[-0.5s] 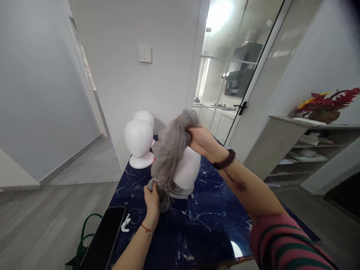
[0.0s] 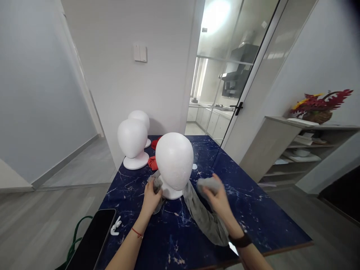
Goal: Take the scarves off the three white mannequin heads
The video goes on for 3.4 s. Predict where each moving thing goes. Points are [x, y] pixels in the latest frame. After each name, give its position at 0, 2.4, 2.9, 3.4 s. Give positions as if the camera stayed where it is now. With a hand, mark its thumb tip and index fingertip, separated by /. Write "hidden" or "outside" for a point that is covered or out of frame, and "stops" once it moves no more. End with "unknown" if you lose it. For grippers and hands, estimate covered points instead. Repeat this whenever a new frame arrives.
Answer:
gray scarf: [204, 214] [185, 192] [180, 188] [176, 188]
white mannequin head: [174, 163] [133, 165] stops
left hand: [161, 188]/[155, 177] [142, 186]/[132, 176] [139, 193]/[130, 181] [172, 226]/[174, 198]
right hand: [207, 187]/[213, 174] [180, 200]/[175, 178] [190, 185]/[179, 177] [181, 192]/[171, 177]

